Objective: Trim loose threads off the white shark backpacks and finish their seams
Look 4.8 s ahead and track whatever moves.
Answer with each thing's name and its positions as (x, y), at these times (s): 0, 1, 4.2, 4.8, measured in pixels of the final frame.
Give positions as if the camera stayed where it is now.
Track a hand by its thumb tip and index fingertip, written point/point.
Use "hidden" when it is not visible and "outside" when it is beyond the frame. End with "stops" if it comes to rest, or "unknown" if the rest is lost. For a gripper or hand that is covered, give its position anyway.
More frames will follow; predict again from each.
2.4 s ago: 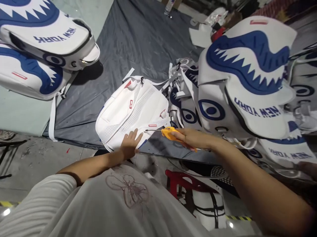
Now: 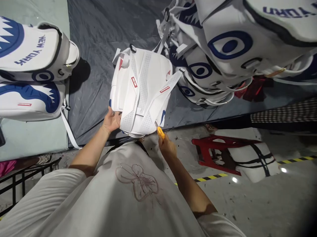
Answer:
orange air blow gun with metal nozzle: (160, 132) (144, 148) (156, 127) (163, 115)
white shark backpack: (141, 92) (139, 96) (157, 95) (161, 95)
left hand: (109, 105)/(126, 108) (131, 132)/(133, 119) (163, 84)/(153, 92) (155, 80)/(144, 86)
right hand: (159, 137)/(161, 136) (145, 152)/(146, 149) (158, 132)/(160, 129) (161, 117)/(164, 118)

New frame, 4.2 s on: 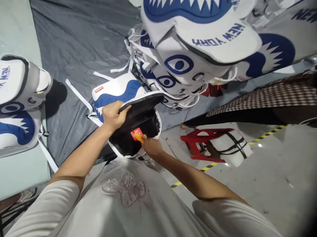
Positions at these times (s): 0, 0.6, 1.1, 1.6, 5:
orange air blow gun with metal nozzle: (139, 138) (145, 125) (167, 126) (166, 123) hidden
white shark backpack: (128, 115) (125, 110) (127, 108) (130, 110) (199, 21)
white shark backpack: (21, 84) (21, 84) (21, 84) (21, 84) outside
left hand: (130, 106)/(124, 112) (122, 103)/(116, 107) (142, 142)/(138, 142) (143, 147)/(143, 143) (63, 88)/(56, 84)
right hand: (142, 142)/(143, 139) (143, 127)/(146, 127) (149, 112)/(157, 117) (164, 125)/(173, 127) unknown

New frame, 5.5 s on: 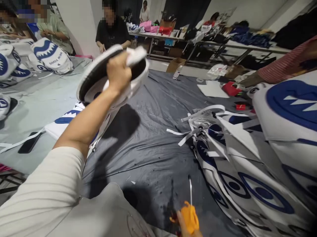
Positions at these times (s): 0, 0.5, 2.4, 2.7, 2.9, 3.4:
orange air blow gun with metal nozzle: (189, 216) (206, 230) (223, 200) (227, 219) (218, 204) outside
white shark backpack: (111, 82) (156, 161) (161, 176) (168, 180) (172, 183) (165, 185)
left hand: (123, 67)/(125, 65) (117, 169)/(114, 166) (167, 204)/(162, 186) (154, 181)/(154, 183) (173, 204)/(169, 186) (132, 171)/(131, 177)
right hand: (178, 206)/(177, 208) (205, 224)/(195, 219) (227, 204)/(236, 208) (231, 217)/(233, 218) (224, 212)/(228, 210) outside

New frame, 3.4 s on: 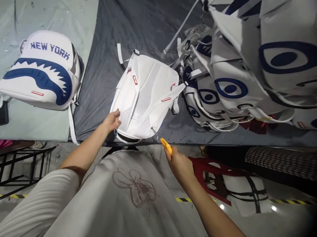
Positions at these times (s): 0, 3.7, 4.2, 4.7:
orange air blow gun with metal nozzle: (166, 146) hidden (170, 124) (158, 150)
white shark backpack: (145, 97) (149, 106) (145, 107) (145, 108)
left hand: (120, 108)/(120, 113) (164, 114)/(164, 115) (152, 91)/(148, 96) (145, 85)/(141, 93)

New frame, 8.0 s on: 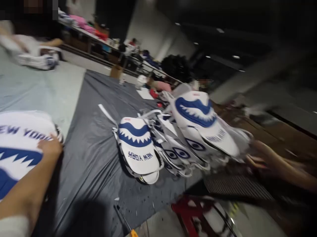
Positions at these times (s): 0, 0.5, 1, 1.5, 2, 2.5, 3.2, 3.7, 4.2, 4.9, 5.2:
orange air blow gun with metal nozzle: hidden hidden (144, 221) outside (136, 208) (88, 187) (83, 188) (83, 211) (106, 209) (135, 206) (149, 220)
white shark backpack: hidden hidden (83, 204) (86, 204) (78, 218) (80, 205) (74, 206) (78, 199) (77, 203) (79, 210) (84, 200)

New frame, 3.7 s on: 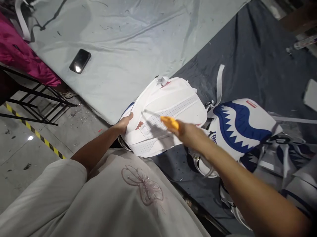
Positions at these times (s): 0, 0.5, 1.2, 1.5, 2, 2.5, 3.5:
orange air blow gun with metal nozzle: (170, 124) (183, 138) (205, 160) (208, 179) (211, 171) (164, 177) (165, 163)
white shark backpack: (163, 117) (161, 118) (162, 122) (167, 121) (168, 122) (168, 121) (174, 120)
left hand: (132, 112)/(141, 122) (148, 124)/(147, 112) (160, 152)/(161, 140) (155, 131)/(157, 136) (164, 136)/(165, 130) (136, 121)/(137, 117) (145, 114)/(153, 125)

